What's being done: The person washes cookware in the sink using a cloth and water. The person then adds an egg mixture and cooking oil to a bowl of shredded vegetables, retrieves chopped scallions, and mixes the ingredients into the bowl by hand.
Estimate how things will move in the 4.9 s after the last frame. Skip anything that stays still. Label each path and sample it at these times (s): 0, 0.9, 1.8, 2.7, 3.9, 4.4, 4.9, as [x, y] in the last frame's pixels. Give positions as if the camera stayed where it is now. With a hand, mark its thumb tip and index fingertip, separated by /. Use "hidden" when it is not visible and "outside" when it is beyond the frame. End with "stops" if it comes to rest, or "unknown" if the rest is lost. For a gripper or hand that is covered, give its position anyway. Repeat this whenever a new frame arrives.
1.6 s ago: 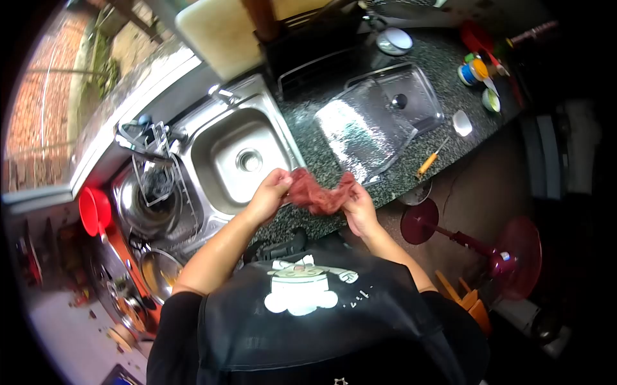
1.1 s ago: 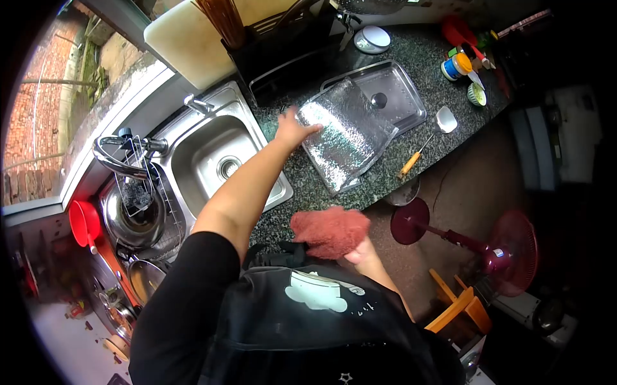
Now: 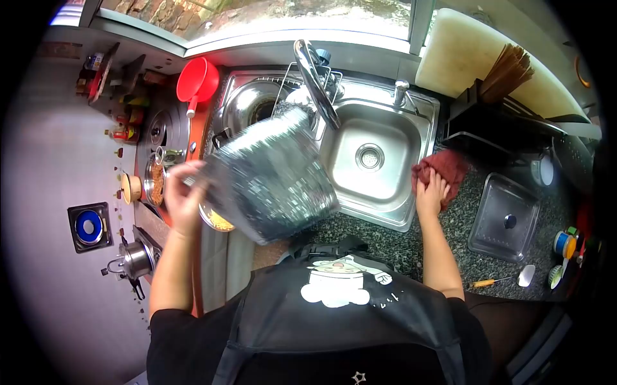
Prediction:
reddish-brown cloth: [442, 171] [334, 71] [432, 113] [423, 126] [398, 198] [342, 200] [329, 214]
silver foil sheet: [270, 178] [225, 129] [283, 127] [276, 120] [276, 128] stops
steel pot of shredded vegetables: [218, 214] [218, 214] [218, 214] [218, 214] [218, 214] [218, 214] [210, 199]
left hand: [207, 183]/[196, 170] [178, 148]/[171, 131] [237, 139]/[221, 124] [236, 140]/[228, 126] [248, 189]/[247, 180] [220, 236]/[221, 232] [205, 203]/[213, 202]
right hand: [420, 180]/[431, 169] [332, 79]/[321, 74] [410, 113]/[423, 101] [409, 138]/[413, 125] [381, 199]/[380, 195] [346, 202]/[340, 190] [334, 229]/[329, 214]

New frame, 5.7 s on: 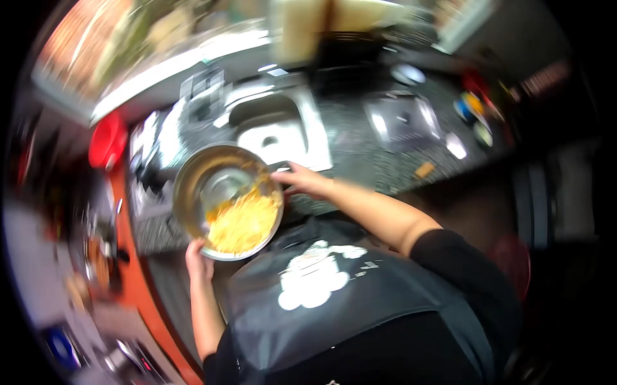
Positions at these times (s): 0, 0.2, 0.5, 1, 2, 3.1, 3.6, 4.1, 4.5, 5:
steel pot of shredded vegetables: [228, 202] [295, 177] [369, 178] [436, 209] [494, 183] [471, 140] stops
wooden-handled metal spatula: [441, 158] [441, 158] [441, 158] [441, 158] [446, 157] [411, 168] [414, 166] [409, 169] stops
left hand: [202, 240]/[206, 236] [247, 200]/[252, 199] [334, 146]/[330, 160] [367, 152]/[367, 162] [434, 177]/[434, 167] [396, 184]/[392, 178] [391, 178]/[390, 159] [338, 282]/[339, 286] [248, 261]/[247, 262] [155, 305]/[153, 304]
right hand: [275, 175]/[275, 165] [346, 173]/[342, 166] [405, 200]/[401, 198] [450, 244]/[446, 241] [497, 211]/[496, 210] [468, 176]/[462, 177] [437, 210]/[434, 205] [386, 221]/[389, 223] [365, 244]/[361, 250] [257, 265]/[257, 261]

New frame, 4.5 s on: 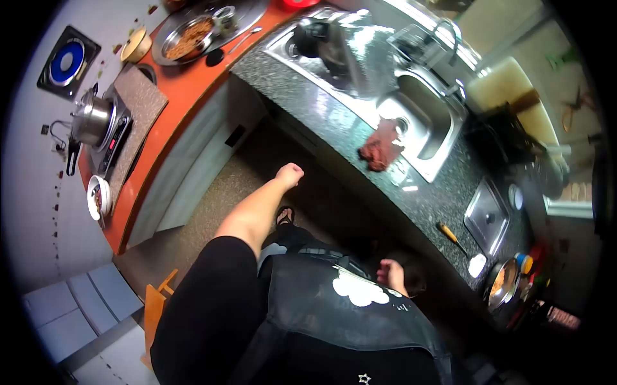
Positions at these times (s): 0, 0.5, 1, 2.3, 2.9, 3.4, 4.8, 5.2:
yellow enamel lid: [133, 42] [133, 42] [133, 42] [133, 42] [131, 41] [129, 38] [162, 47] [162, 47]
yellow enamel bowl: [140, 49] [140, 49] [140, 49] [140, 49] [140, 49] [140, 49] [133, 46] [132, 35]
left hand: [302, 174]/[299, 173] [189, 114]/[186, 113] [189, 85]/[190, 87] [131, 49]/[128, 49] [123, 39]/[124, 41] [125, 35]/[125, 36] [138, 50]/[144, 50] [131, 45]/[134, 46]
right hand: [391, 261]/[382, 262] [318, 181]/[320, 179] [264, 117]/[269, 112] [308, 156]/[315, 156] [334, 101]/[353, 96] [375, 130]/[384, 146] [353, 127]/[362, 135] [284, 157]/[290, 165]

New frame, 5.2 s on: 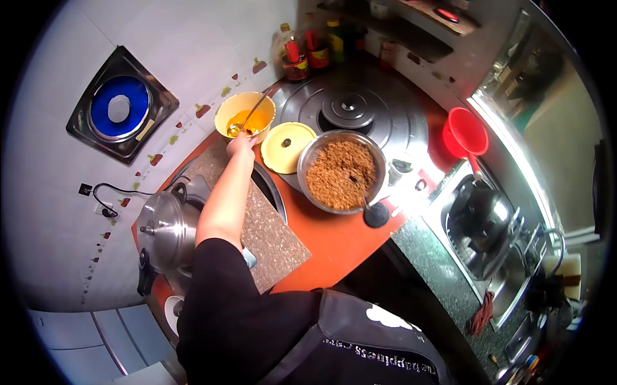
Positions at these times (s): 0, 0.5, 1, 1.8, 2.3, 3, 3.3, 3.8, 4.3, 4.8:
yellow enamel bowl: [245, 117] [454, 264] outside outside outside outside [428, 363] [302, 147] [241, 119] [270, 147]
small metal ladle: [245, 118] [461, 269] outside outside outside outside [436, 368] [322, 143] [301, 133] [282, 125]
left hand: [241, 132]/[245, 134] [407, 261]/[406, 261] outside outside outside [421, 379]/[418, 378] [412, 347]/[410, 343] [270, 152]/[275, 154] [233, 124]/[237, 127] [310, 130]/[302, 124]
right hand: [412, 319]/[412, 322] [405, 374]/[403, 369] outside outside outside outside outside/[413, 381] [375, 360]/[387, 352] [374, 360]/[381, 355] [422, 313]/[427, 307]

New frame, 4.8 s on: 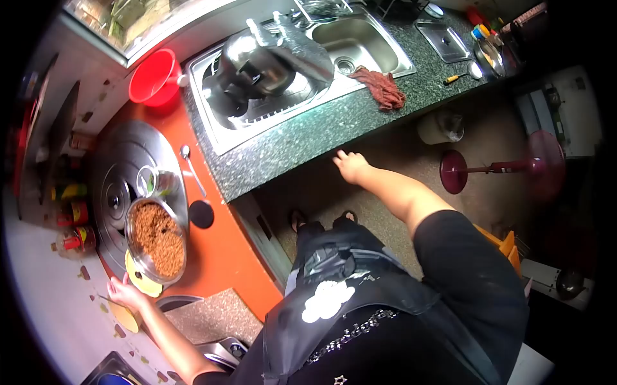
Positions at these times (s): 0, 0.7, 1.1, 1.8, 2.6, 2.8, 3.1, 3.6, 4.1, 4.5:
cabinet door: [371, 142] [423, 156] [420, 153] [396, 150] [388, 136] stops
large plastic cooking oil bottle: hidden hidden hidden [336, 180] [458, 228] [519, 239] [542, 245] [554, 241] [561, 189] [561, 146]
red bottle cap: hidden hidden hidden [319, 165] [454, 229] [511, 240] hidden hidden hidden hidden
left hand: [112, 278]/[110, 279] [349, 148]/[349, 136] [379, 108]/[376, 101] [324, 164]/[316, 163] [456, 238]/[449, 235] [510, 248]/[507, 243] [540, 252]/[539, 251] [554, 243]/[553, 242] [567, 188]/[566, 187] [564, 144]/[563, 144]
right hand: [343, 171]/[338, 160] [433, 201]/[434, 196] [432, 189]/[436, 186] [400, 198]/[408, 180] [502, 261]/[501, 258] [525, 246]/[524, 243] [538, 251]/[540, 247] [550, 242]/[551, 244] [561, 190]/[562, 185] [559, 142]/[560, 140]

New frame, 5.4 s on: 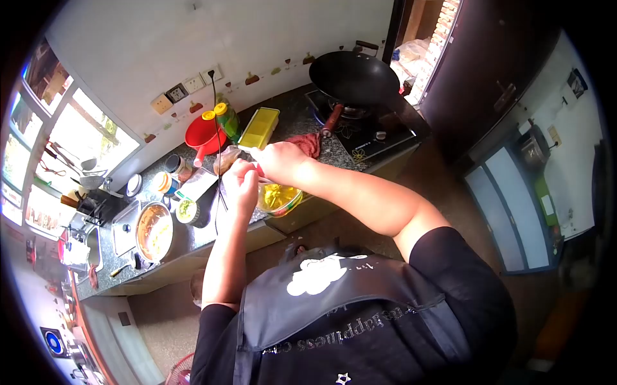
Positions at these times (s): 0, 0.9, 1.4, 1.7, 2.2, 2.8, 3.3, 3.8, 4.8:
large plastic cooking oil bottle: [277, 193] [246, 170] [254, 182] [242, 160] [279, 101] [297, 85] [291, 85] [293, 80] [297, 80]
red bottle cap: [257, 168] [229, 146] [210, 126] [236, 86] [285, 69] [323, 60] [323, 56] [323, 56] [328, 57]
left hand: [253, 173]/[258, 173] [255, 182]/[252, 181] [259, 215]/[271, 211] [245, 188]/[261, 184] [240, 116]/[257, 117] [248, 80]/[264, 85] [231, 84]/[246, 88] [236, 74]/[251, 78] [237, 71]/[254, 75]
right hand: [256, 168]/[260, 155] [241, 156]/[228, 151] [208, 130]/[209, 127] [231, 95]/[236, 83] [291, 71]/[296, 63] [319, 61]/[325, 59] [319, 59]/[325, 56] [320, 58]/[325, 55] [325, 59]/[331, 56]

